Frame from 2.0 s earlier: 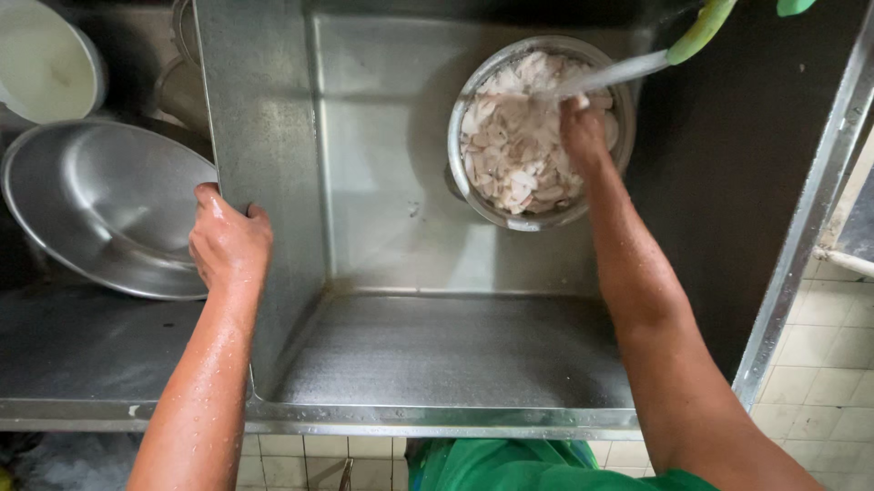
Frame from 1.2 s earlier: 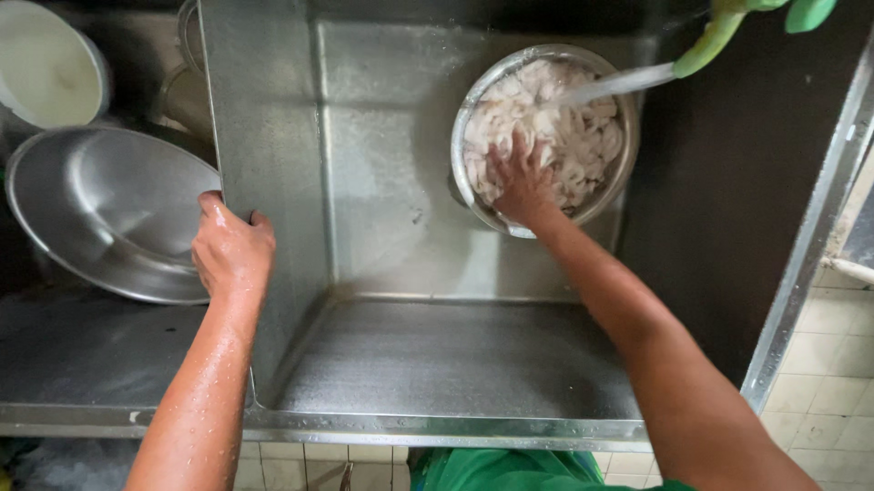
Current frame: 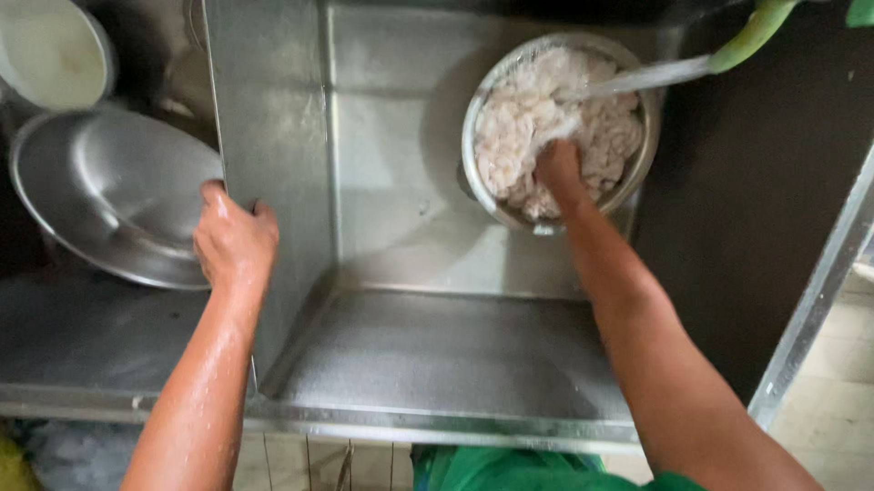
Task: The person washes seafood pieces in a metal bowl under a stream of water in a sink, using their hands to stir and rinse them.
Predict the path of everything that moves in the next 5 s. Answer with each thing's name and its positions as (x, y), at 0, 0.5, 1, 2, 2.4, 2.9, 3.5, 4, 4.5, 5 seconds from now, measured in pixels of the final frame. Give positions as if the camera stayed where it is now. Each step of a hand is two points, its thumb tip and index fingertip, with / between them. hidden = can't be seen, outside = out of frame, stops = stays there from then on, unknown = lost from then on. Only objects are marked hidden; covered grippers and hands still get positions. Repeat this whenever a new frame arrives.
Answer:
right hand: (544, 158)/(551, 154) (573, 138)/(582, 134) (562, 182)/(598, 111) (566, 119)/(569, 105) (562, 113)/(563, 99) (577, 92)/(566, 73) (583, 86)/(571, 86) (581, 87)/(570, 88) (496, 168)/(479, 128) (547, 148)/(561, 125)

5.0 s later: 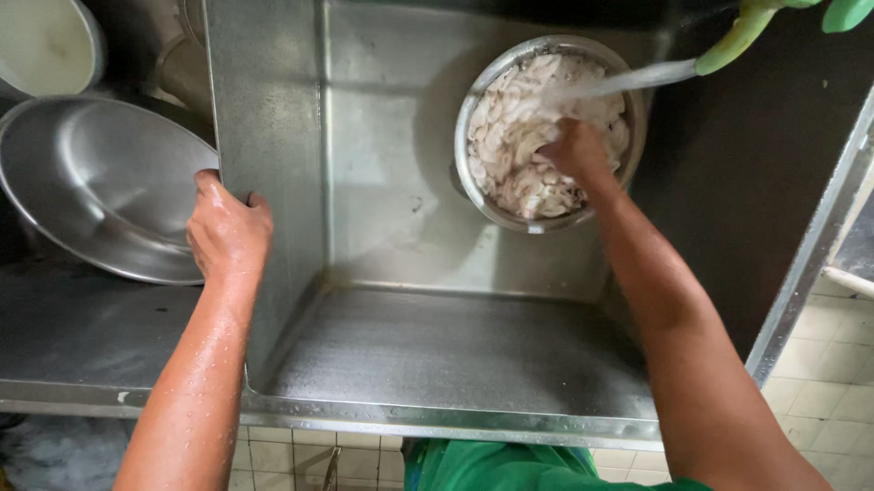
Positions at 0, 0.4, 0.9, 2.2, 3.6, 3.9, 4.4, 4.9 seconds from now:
perforated metal bowl: (549, 132) (549, 132) (549, 132) (549, 132) (544, 140) (526, 143) (504, 143) (504, 143)
pile of white seafood pieces: (545, 135) (541, 132) (550, 134) (539, 143) (534, 142) (534, 142) (500, 143) (498, 146)
right hand: (539, 149)/(552, 127) (547, 149)/(544, 109) (485, 155)/(489, 126) (533, 144)/(533, 115) (631, 137)/(637, 137) (611, 153)/(616, 152) (517, 156)/(551, 98) (524, 126)/(540, 107)

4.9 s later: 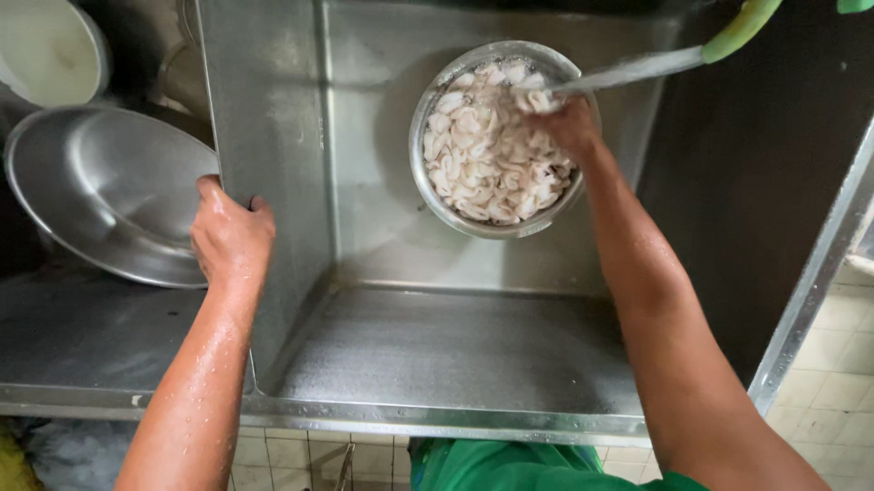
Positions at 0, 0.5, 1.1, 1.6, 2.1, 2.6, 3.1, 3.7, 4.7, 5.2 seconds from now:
right hand: (525, 121)/(541, 100) (566, 87)/(559, 81) (578, 96)/(571, 83) (594, 86)/(586, 78) (585, 84)/(578, 79) (585, 78)/(574, 72) (594, 77)/(581, 81) (502, 213)/(516, 147) (537, 142)/(529, 111) (576, 97)/(569, 84)

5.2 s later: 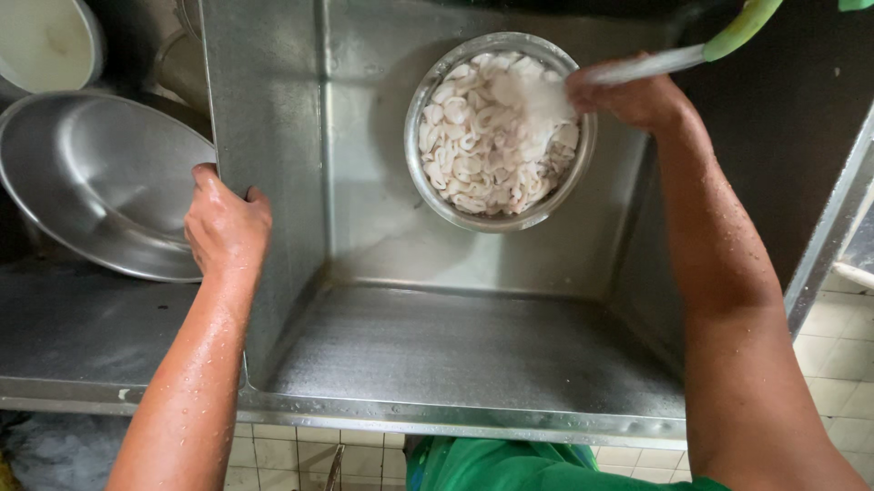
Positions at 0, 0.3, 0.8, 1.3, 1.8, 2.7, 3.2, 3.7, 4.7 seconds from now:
left hand: (252, 194)/(213, 178) (254, 192)/(213, 175) (255, 193)/(213, 174) (252, 194)/(211, 170) (255, 193)/(214, 173) (256, 192)/(216, 175) (255, 194)/(217, 177) (253, 194)/(211, 173) (374, 196)/(349, 142)
right hand: (578, 98)/(571, 85) (592, 90)/(579, 82) (592, 91)/(579, 84) (609, 84)/(593, 81) (588, 86)/(580, 80) (505, 205)/(514, 146) (511, 144)/(524, 127) (524, 188)/(528, 148) (537, 135)/(542, 127)

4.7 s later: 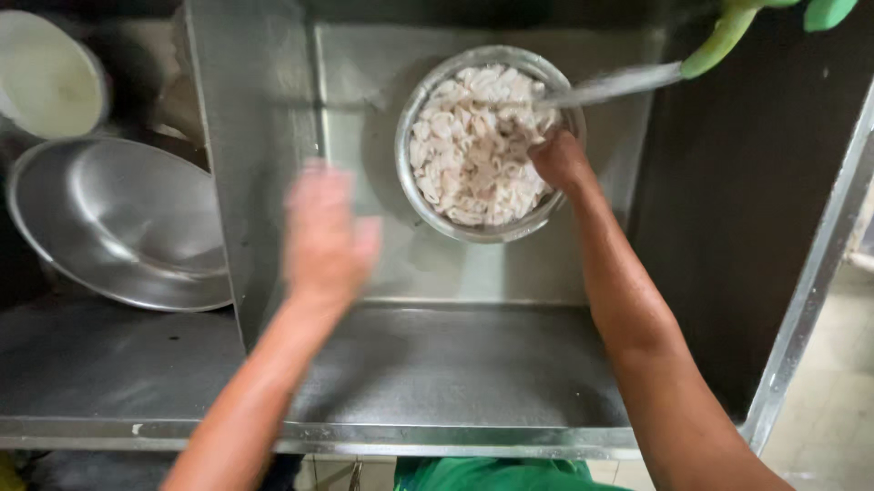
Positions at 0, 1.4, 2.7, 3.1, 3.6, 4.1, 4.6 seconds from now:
perforated metal bowl: (490, 143) (490, 143) (490, 143) (490, 143) (490, 143) (490, 143) (526, 119)
pile of white seafood pieces: (482, 145) (493, 137) (498, 130) (501, 129) (505, 131) (535, 115) (535, 115)
left hand: (369, 225)/(340, 176) (498, 151)/(485, 128) (492, 141)/(484, 135) (530, 145)/(497, 110) (475, 162)/(456, 141) (448, 240)/(452, 225) (464, 216)/(477, 196)
right hand: (530, 150)/(536, 140) (513, 159)/(514, 137) (508, 155)/(527, 134) (543, 154)/(557, 114) (511, 185)/(539, 142) (543, 144)/(553, 131) (499, 212)/(510, 202)

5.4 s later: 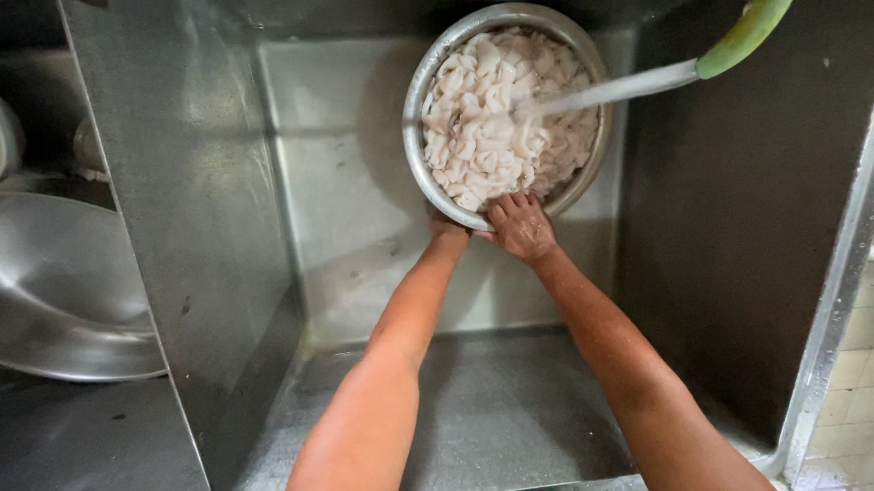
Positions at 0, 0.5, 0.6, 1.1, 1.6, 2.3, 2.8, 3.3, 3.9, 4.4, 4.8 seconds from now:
single white seafood piece: hidden hidden (449, 234) (373, 198) (501, 122) (522, 115) (538, 110) hidden hidden hidden hidden
left hand: (475, 204)/(471, 190) (460, 222)/(458, 206) (445, 221)/(440, 216) (371, 188)/(375, 190) (493, 118)/(493, 105) (530, 102)/(543, 102) (535, 120)/(524, 111) (290, 204)/(293, 163) (203, 290)/(124, 260) (204, 287)/(139, 277) (199, 288)/(139, 279)
right hand: (479, 236)/(495, 214) (476, 234)/(491, 211) (473, 235)/(489, 211) (540, 122)/(536, 117) (543, 120)/(538, 111) (560, 112)/(557, 98) (569, 121)/(563, 105) (481, 182)/(499, 146) (542, 138)/(563, 95) (505, 148)/(541, 110) (497, 163)/(544, 105)

